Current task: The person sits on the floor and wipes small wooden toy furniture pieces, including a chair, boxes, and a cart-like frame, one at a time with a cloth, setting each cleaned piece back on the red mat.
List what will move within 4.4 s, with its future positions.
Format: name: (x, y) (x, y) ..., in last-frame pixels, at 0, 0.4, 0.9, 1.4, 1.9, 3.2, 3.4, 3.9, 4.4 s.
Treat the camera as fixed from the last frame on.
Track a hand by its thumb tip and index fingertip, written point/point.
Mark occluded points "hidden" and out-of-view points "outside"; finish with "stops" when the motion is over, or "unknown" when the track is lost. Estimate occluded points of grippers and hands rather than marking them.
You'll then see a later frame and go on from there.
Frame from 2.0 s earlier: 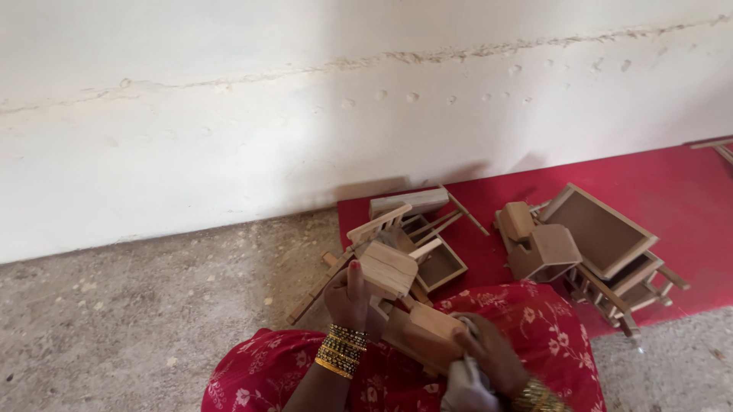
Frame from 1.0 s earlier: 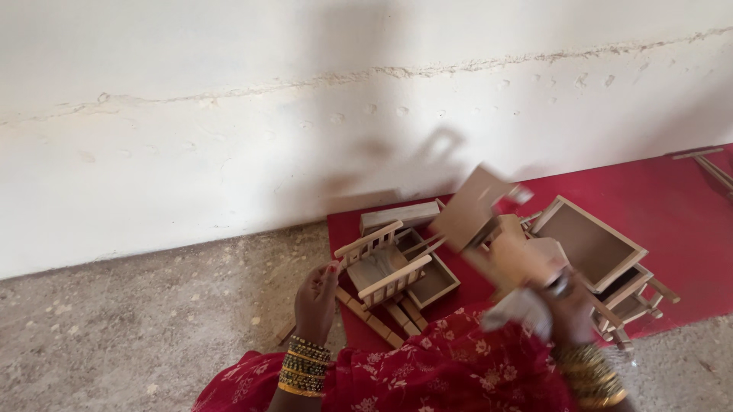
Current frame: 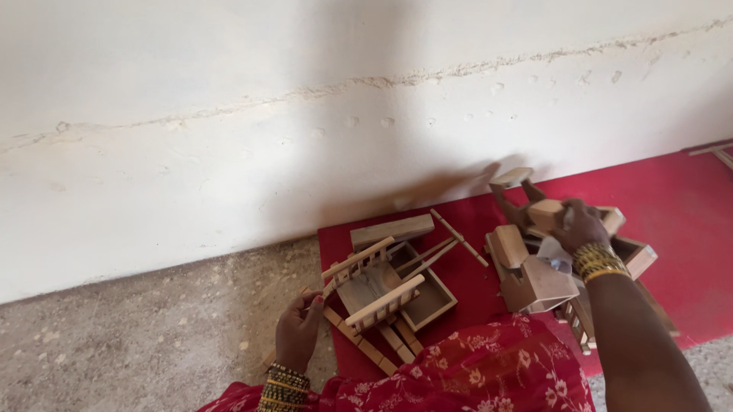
wooden toy tractor: (534, 207) (513, 212) (519, 222) stops
grey-white cloth: (554, 251) (513, 265) (457, 286) (384, 291) (426, 269) (389, 306) (416, 314) (492, 237) (573, 267)
wooden toy cart with railings and long pole: (372, 286) (372, 286) (365, 294) (344, 307) (334, 318) (344, 304) (343, 305) (359, 323) (396, 339)
left hand: (319, 299)/(320, 296) (320, 296)/(319, 291) (388, 306)/(380, 305) (357, 287)/(372, 304) (313, 291)/(338, 296) (307, 296)/(329, 287) (303, 291)/(327, 285) (332, 291)/(347, 293) (428, 358)/(431, 345)
right hand: (542, 229)/(563, 200) (522, 222)/(520, 207) (451, 247)/(455, 246) (350, 311)/(367, 299) (427, 270)/(421, 259) (387, 308)/(388, 309) (412, 301)/(400, 311) (490, 237)/(502, 230) (587, 277)/(582, 266)

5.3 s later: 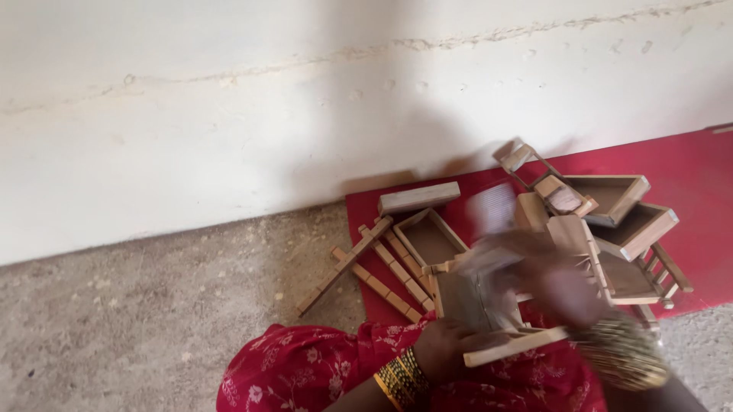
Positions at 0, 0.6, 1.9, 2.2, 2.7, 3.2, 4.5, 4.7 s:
grey-white cloth: (493, 235) (499, 305) (538, 336) (582, 295) (607, 230) (570, 182) (456, 238) (448, 244)
wooden toy cart with railings and long pole: (481, 303) (482, 303) (463, 286) (535, 201) (591, 155) (572, 151) stops
shallow rectangular wooden box: (431, 240) (431, 240) (431, 240) (431, 240) (431, 240) (431, 240) (400, 226) (398, 247)
left hand: (487, 352)/(505, 333) (488, 353)/(508, 337) (438, 305)/(434, 293) (419, 272)/(401, 234) (411, 274)/(402, 253) (397, 266)/(390, 252) (376, 248)/(390, 251) (369, 252)/(391, 255)
right hand: (501, 272)/(498, 254) (513, 298)/(494, 292) (532, 346)/(530, 315) (568, 272)/(571, 270) (588, 199)/(618, 206) (583, 188)/(593, 184) (426, 241)/(433, 214) (442, 229)/(438, 241)

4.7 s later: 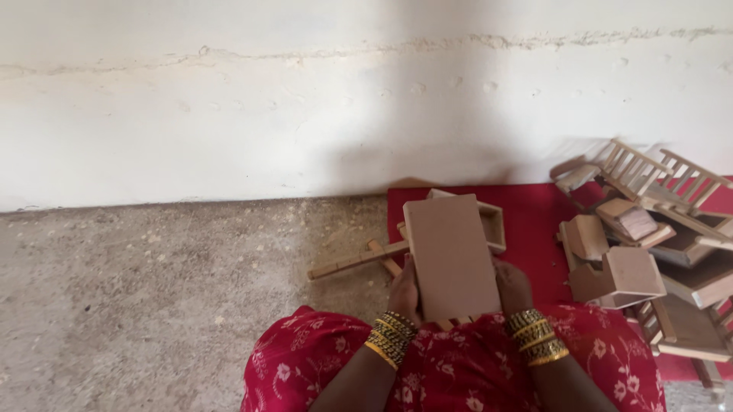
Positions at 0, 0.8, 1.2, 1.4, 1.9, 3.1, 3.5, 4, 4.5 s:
grey-white cloth: (496, 259) (464, 274) (472, 245) (504, 259) (527, 333) (475, 305) (502, 328) (472, 354) (494, 378)
shallow rectangular wooden box: (451, 257) (460, 269) (465, 262) (478, 275) (466, 299) (487, 342) (480, 343) (482, 341) (455, 300)
left hand: (407, 252)/(428, 258) (429, 266)/(450, 280) (437, 275)/(450, 293) (452, 283)/(457, 296) (418, 260)/(417, 248) (460, 287)/(456, 261) (463, 296)/(453, 268) (456, 290)/(447, 265) (407, 263)/(396, 254)
right hand: (489, 241)/(482, 253) (475, 250)/(476, 230) (460, 252)/(463, 226) (516, 223)/(517, 219) (524, 286)/(501, 275) (457, 351)/(450, 335) (470, 361)/(479, 337) (471, 391)/(469, 389) (488, 365)/(496, 357)

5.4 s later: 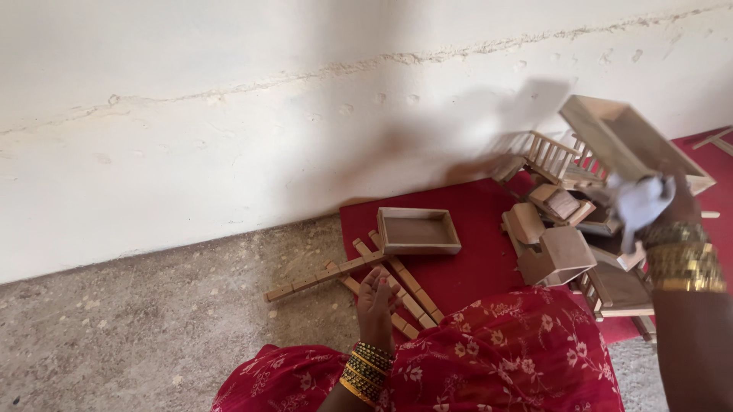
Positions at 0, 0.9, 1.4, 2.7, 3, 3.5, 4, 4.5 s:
grey-white cloth: (639, 204) (529, 224) (415, 251) (448, 235) (419, 283) (467, 231) (537, 278) (450, 313)
shallow rectangular wooden box: (633, 144) (583, 149) stops
shallow rectangular wooden box: (418, 231) (418, 231) (414, 226) (409, 276) (412, 254) (428, 277) (461, 322) (469, 325)
left hand: (382, 279)/(380, 270) (369, 274)/(365, 267) (373, 279)/(371, 275) (383, 276)/(394, 296) (368, 281)/(399, 292) (387, 284)/(390, 301) (409, 296)/(408, 282) (413, 293)/(413, 271)
right hand: (619, 163)/(642, 167) (518, 174)/(537, 179) (394, 251)/(398, 216) (428, 225)/(413, 222) (380, 286)/(373, 269) (448, 219)/(438, 214) (554, 260)/(579, 245) (420, 334)/(407, 323)

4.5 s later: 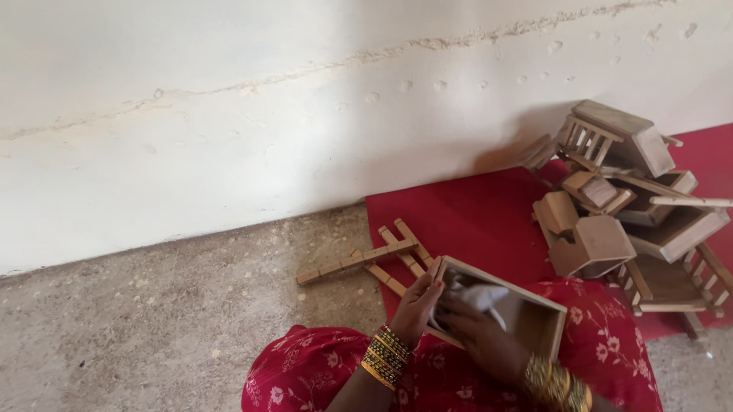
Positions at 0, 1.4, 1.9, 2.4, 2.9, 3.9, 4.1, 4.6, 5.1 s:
grey-white cloth: (476, 302) (480, 330) (494, 326) (541, 345) (588, 302) (585, 211) (587, 221) (437, 274) (436, 273)
shallow rectangular wooden box: (496, 315) (504, 317) (503, 321) (471, 291) (548, 208) (529, 179) stops
left hand: (439, 281)/(439, 260) (449, 288)/(450, 264) (451, 293)/(447, 266) (414, 268)/(413, 252) (395, 261)/(403, 257) (394, 261)/(396, 259) (392, 257)/(386, 255) (388, 257)/(377, 260) (331, 275)/(315, 247)
right hand: (446, 322)/(432, 311) (485, 341)/(472, 331) (503, 332)/(504, 311) (527, 363)/(533, 316) (579, 260)/(591, 252) (539, 194)/(544, 181) (536, 199)/(546, 192) (430, 271)/(415, 250) (420, 277)/(413, 257)

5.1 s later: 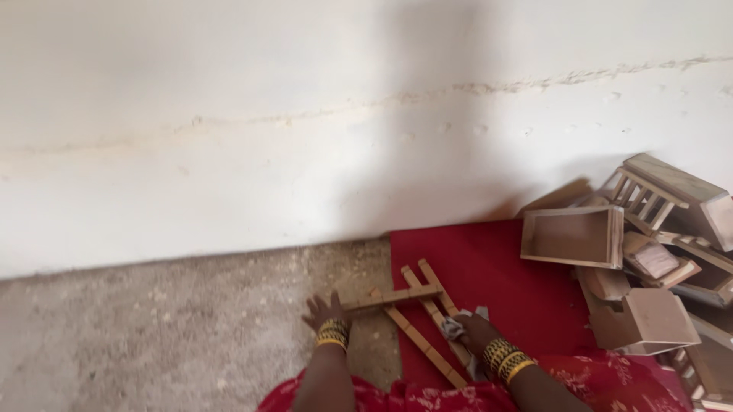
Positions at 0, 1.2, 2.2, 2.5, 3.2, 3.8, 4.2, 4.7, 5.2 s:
grey-white cloth: (460, 326) (542, 276) (527, 289) (474, 308) (472, 325) (482, 410) (609, 383) outside outside
grooved wooden stick: (378, 302) (496, 328) (481, 291) (489, 289) (485, 297) (411, 309) (669, 226) (628, 244) (685, 229)
left hand: (347, 313)/(334, 281) (473, 385)/(458, 340) (463, 346)/(475, 347) (469, 347)/(475, 326) (454, 334)/(436, 315) (370, 291)/(384, 281) (397, 301)/(402, 292) (402, 304)/(406, 299) (404, 306)/(409, 300)
right hand: (443, 329)/(437, 305) (525, 251)/(524, 247) (527, 267)/(537, 258) (470, 297)/(496, 279) (460, 315)/(465, 308) (461, 383)/(463, 382) (683, 309)/(701, 329) (682, 280)/(714, 284) (729, 255)/outside

